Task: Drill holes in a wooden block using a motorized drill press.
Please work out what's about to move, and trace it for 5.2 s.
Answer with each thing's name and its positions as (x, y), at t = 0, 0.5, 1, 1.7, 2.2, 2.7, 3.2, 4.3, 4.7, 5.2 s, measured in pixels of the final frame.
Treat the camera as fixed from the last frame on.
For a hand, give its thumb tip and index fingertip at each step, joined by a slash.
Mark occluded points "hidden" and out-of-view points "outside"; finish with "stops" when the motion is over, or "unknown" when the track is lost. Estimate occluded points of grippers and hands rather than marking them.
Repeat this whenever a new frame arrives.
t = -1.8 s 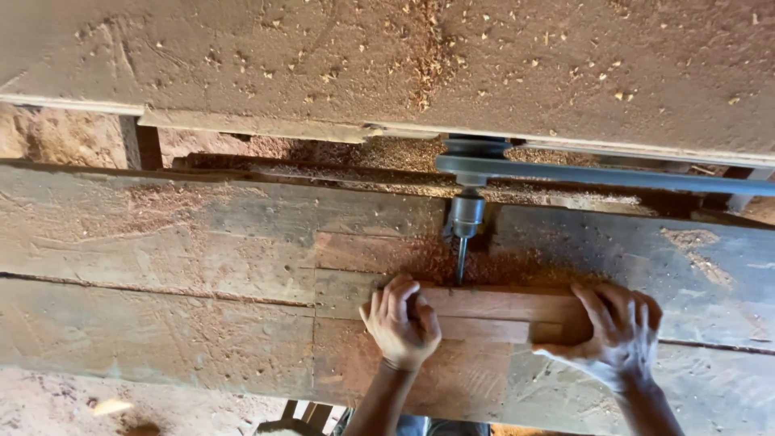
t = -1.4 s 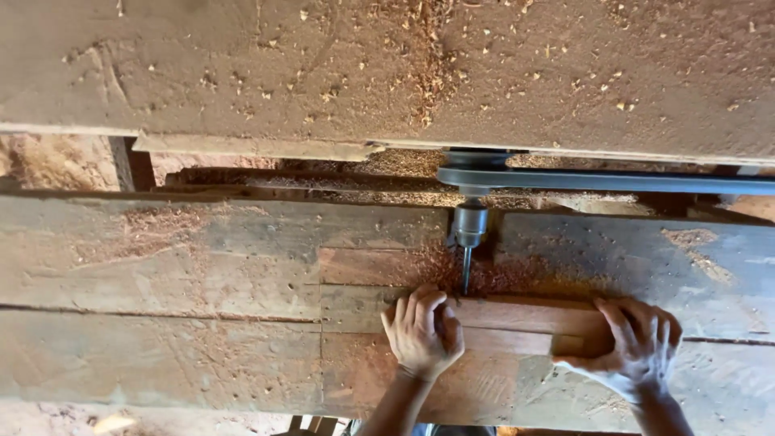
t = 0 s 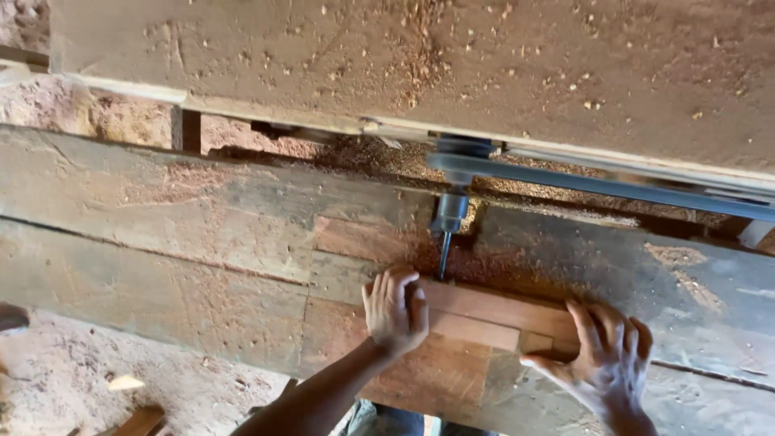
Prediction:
reddish wooden block: (499, 320) (502, 315) (501, 313) (490, 311) (481, 319) (468, 332) (465, 321) (465, 317) stops
left hand: (411, 290)/(414, 272) (421, 286)/(420, 272) (422, 289)/(420, 272) (411, 281)/(408, 265) (402, 291)/(399, 273) (436, 350)/(410, 296) (442, 330)/(402, 281) (435, 315)/(402, 278) (435, 312)/(403, 276) (439, 307)/(405, 274)
right hand: (519, 355)/(574, 297) (520, 354)/(578, 303) (523, 345)/(578, 299) (505, 344)/(560, 294) (508, 353)/(558, 304) (479, 367)/(533, 315) (477, 353)/(527, 304) (477, 348)/(525, 303) (480, 349)/(531, 303) (482, 344)/(532, 301)

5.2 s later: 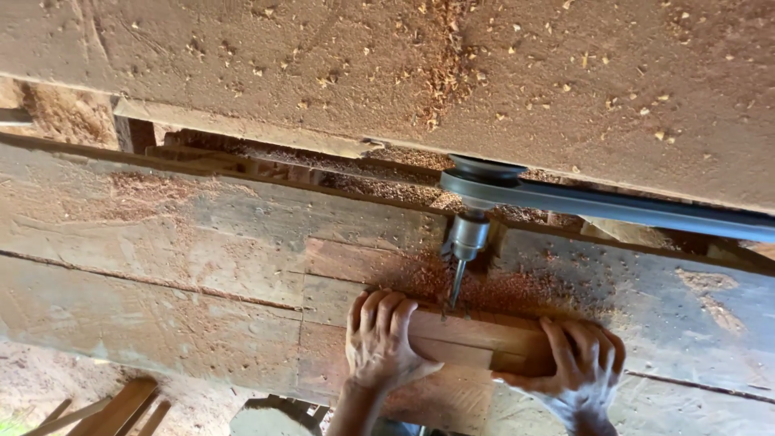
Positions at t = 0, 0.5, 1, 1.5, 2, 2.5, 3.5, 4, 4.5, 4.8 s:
reddish wooden block: (481, 342) (480, 346) (471, 366) (476, 396) (473, 393) (463, 365) (467, 351) stops
left hand: (448, 333)/(411, 300) (456, 351)/(412, 302) (439, 378)/(400, 327) (423, 386)/(399, 380) (423, 383)/(398, 374) (429, 385)/(393, 321) (431, 352)/(403, 311) (427, 346)/(407, 311) (435, 348)/(406, 311) (427, 354)/(403, 316)
right hand: (495, 371)/(548, 323) (491, 376)/(548, 327) (480, 397)/(533, 346) (482, 402)/(545, 408) (473, 407)/(544, 402) (476, 397)/(530, 341) (473, 380)/(535, 330) (477, 381)/(538, 331) (480, 378)/(541, 329) (479, 378)/(544, 329)

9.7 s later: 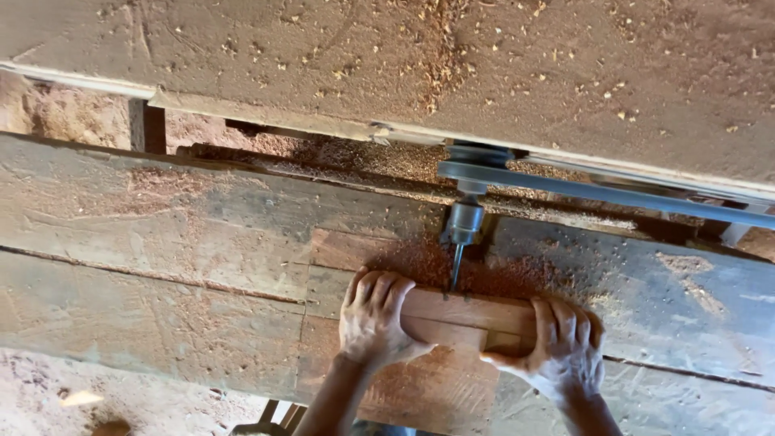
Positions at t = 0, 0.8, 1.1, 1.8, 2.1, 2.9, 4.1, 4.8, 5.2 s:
left hand: (435, 327)/(412, 282) (443, 330)/(413, 286) (446, 330)/(411, 285) (435, 331)/(412, 283) (440, 345)/(404, 293) (430, 341)/(395, 297) (420, 328)/(401, 287) (435, 320)/(400, 279) (427, 323)/(401, 281)
right hand: (477, 354)/(537, 299) (481, 358)/(540, 306) (483, 353)/(538, 298) (478, 353)/(538, 304) (487, 370)/(539, 309) (476, 365)/(529, 309) (479, 357)/(534, 296) stops

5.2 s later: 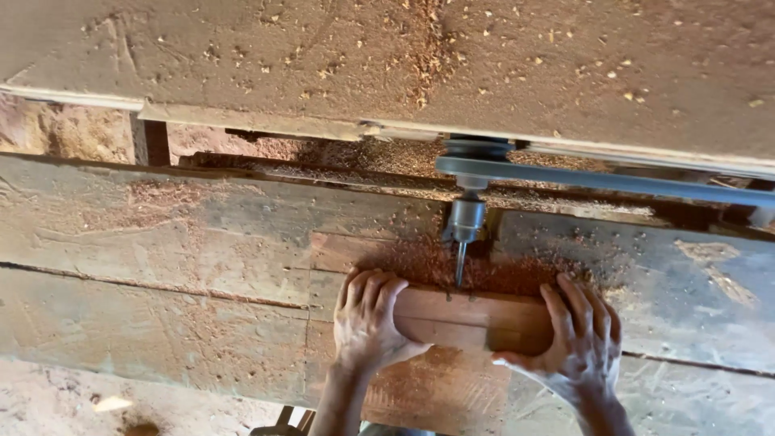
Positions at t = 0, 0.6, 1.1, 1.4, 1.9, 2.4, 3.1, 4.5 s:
left hand: (435, 324)/(404, 282) (435, 345)/(396, 295) (439, 338)/(403, 289) (435, 344)/(407, 290) (434, 335)/(402, 286) (434, 333)/(400, 289) (439, 347)/(397, 292) (445, 338)/(405, 286)
right hand: (493, 354)/(550, 287) (487, 372)/(535, 296) (489, 360)/(544, 302) (491, 360)/(544, 298) (487, 360)/(541, 298) (486, 362)/(540, 299) (489, 360)/(539, 291) (490, 358)/(543, 298)

